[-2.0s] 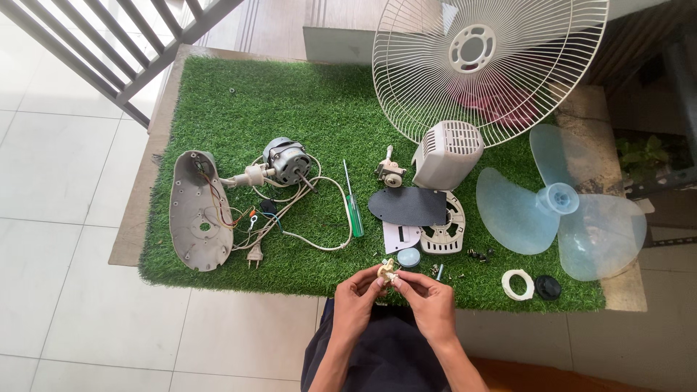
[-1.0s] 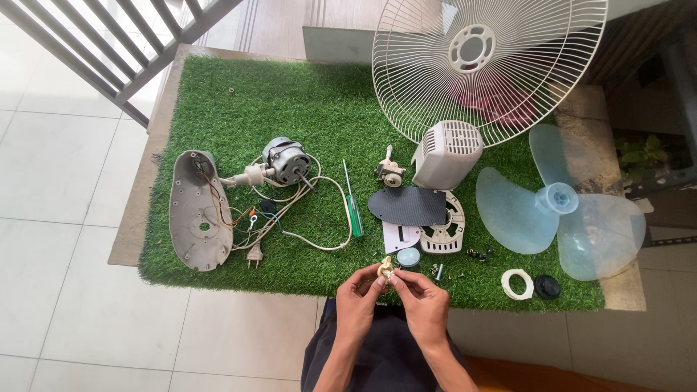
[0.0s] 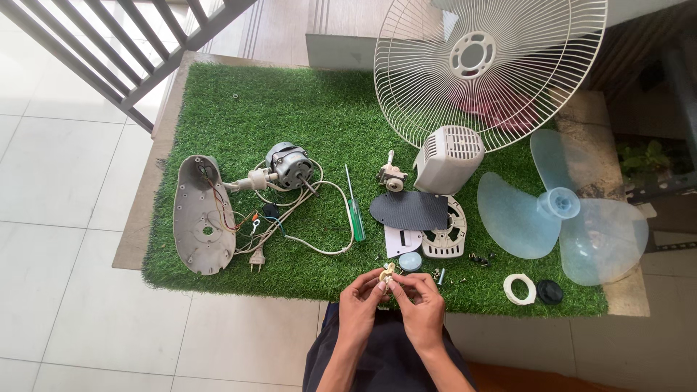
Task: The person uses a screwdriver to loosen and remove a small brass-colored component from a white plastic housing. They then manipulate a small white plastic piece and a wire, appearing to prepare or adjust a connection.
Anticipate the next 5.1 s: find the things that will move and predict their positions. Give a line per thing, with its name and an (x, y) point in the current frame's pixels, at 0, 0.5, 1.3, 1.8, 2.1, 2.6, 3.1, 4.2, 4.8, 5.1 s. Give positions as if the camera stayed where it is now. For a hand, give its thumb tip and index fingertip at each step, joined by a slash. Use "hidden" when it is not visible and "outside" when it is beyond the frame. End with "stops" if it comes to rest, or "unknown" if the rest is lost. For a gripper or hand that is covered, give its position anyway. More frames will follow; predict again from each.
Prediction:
brass-colored switch housing: (388, 272) (390, 276) (389, 280) (393, 283) (388, 288) (377, 294) (367, 287) (372, 293) stops
small white plastic shaft piece: (388, 278) hidden hidden hidden (387, 291) (374, 296) (364, 289) (377, 295) (380, 296) (383, 297)
left hand: (383, 283)/(384, 270) (382, 282)/(386, 272) (378, 280)/(388, 272) (390, 291)/(392, 276) (384, 296)/(385, 282) (374, 297)/(375, 284) (364, 290)/(365, 278) (378, 298)/(374, 283) (378, 297)/(377, 285) (379, 299)/(380, 290)
right hand: (392, 286)/(393, 275) (392, 284)/(391, 272) (392, 284)/(391, 273) (399, 288)/(398, 286) (395, 296)/(392, 293) (389, 296)/(383, 291) (397, 296)/(390, 292) (380, 306)/(379, 285) (382, 307)/(381, 286) (386, 303)/(384, 290)

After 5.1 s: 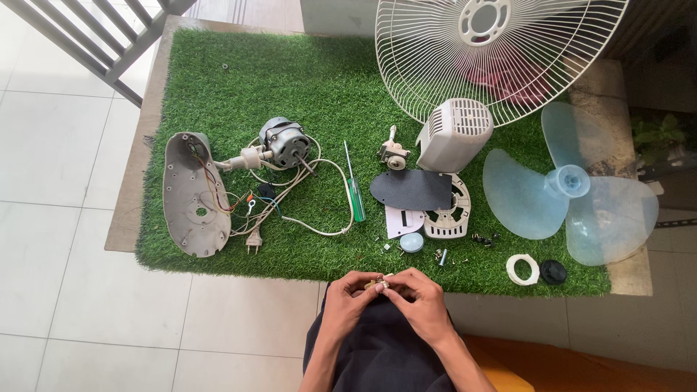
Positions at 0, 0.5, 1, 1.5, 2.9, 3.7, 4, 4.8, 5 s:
brass-colored switch housing: (375, 284) (376, 285) (365, 272) (355, 235) stops
small white plastic shaft piece: (383, 284) (384, 287) (394, 285) (421, 259) (408, 265) (404, 277) (406, 279) stops
thin white cord with metal ring and spring: (248, 212) (248, 212) (248, 212) (248, 212) (243, 228) (306, 252) (311, 252) stops
left hand: (379, 286)/(380, 276) (377, 282)/(380, 273) (360, 274)/(359, 260) (350, 245)/(352, 233) (260, 224)/(257, 224) (383, 287)/(384, 281) (393, 293)/(390, 286) (382, 280)/(381, 285) (389, 282)/(387, 284)
right hand: (386, 291)/(384, 277) (384, 293)/(384, 280) (397, 292)/(396, 279) (428, 265)/(426, 258) (416, 272)/(412, 263) (416, 284)/(408, 271) (415, 287)/(411, 273) (415, 290)/(411, 277) (410, 290)/(405, 278)

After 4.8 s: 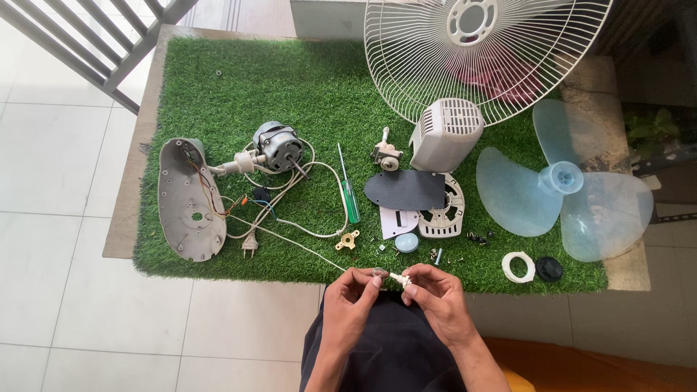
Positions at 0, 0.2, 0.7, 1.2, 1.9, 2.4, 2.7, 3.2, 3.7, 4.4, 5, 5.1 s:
left hand: (378, 279)/(377, 284) (385, 281)/(383, 283) (392, 285)/(389, 284) (378, 279)/(375, 279) (387, 283)/(384, 283) (385, 280)/(381, 283) (392, 284)/(391, 280) (397, 283)/(394, 275) (399, 285)/(395, 276) (401, 287)/(396, 281) (398, 285)/(394, 269) (394, 281)/(391, 267)

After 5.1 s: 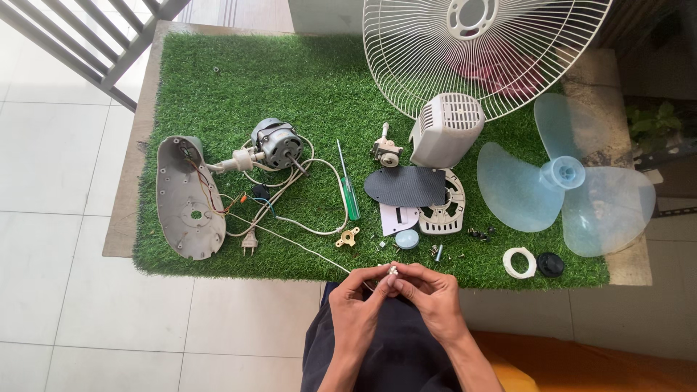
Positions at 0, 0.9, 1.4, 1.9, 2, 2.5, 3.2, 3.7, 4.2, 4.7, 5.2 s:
small white plastic shaft piece: (393, 271) (398, 287) (401, 291) (391, 288) (391, 286) (391, 279) stops
left hand: (391, 279)/(388, 265) (396, 298)/(397, 286) (393, 295)/(396, 286) (385, 292)/(387, 282) (384, 291)/(387, 282) (385, 289)/(384, 278) (384, 288)/(382, 273) (384, 287)/(383, 276) (388, 289)/(384, 269) stops
right hand: (398, 283)/(395, 264) (412, 273)/(410, 260) (410, 280)/(409, 269) (404, 290)/(396, 275) (403, 292)/(396, 277) (398, 294)/(403, 267) (398, 293)/(402, 271) stops

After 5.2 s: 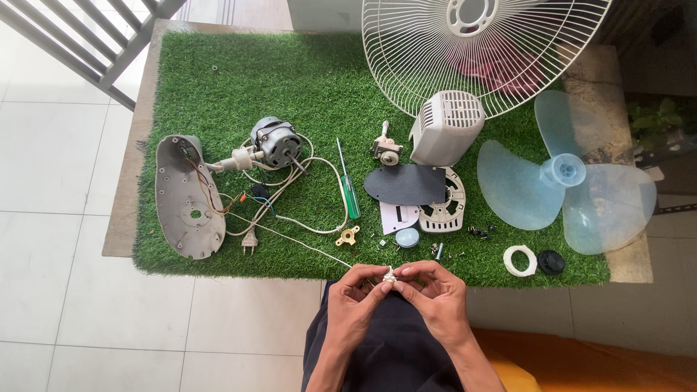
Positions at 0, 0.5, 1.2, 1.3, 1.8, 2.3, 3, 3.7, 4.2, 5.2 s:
left hand: (388, 285)/(387, 269) (386, 286)/(385, 272) (382, 288)/(381, 273) (382, 289)/(380, 271) (386, 290)/(384, 276) (383, 290)/(383, 283) (381, 280)/(386, 276) (377, 279)/(383, 275) (379, 289)/(381, 273) (380, 279)/(379, 267)
right hand: (399, 288)/(404, 272) (396, 290)/(400, 271) (387, 295)/(382, 272) (387, 297)/(381, 272) (392, 297)/(385, 279) (393, 292)/(384, 280) (397, 292)/(390, 276) (397, 290)/(392, 274) (399, 284)/(395, 270) (399, 278)/(396, 268)

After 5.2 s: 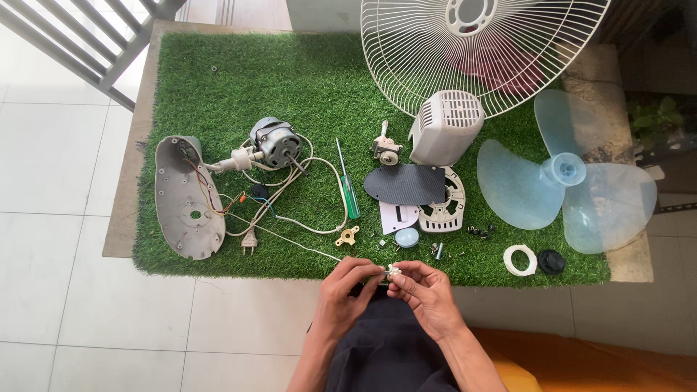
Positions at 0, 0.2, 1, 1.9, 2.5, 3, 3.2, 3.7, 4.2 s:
left hand: (379, 279)/(379, 267) (379, 278)/(379, 265) (382, 280)/(379, 254) (381, 279)/(385, 269) (382, 302)/(388, 296) (376, 306)/(378, 300) (374, 297)/(379, 284) (375, 290)/(376, 278) (375, 290)/(374, 281)

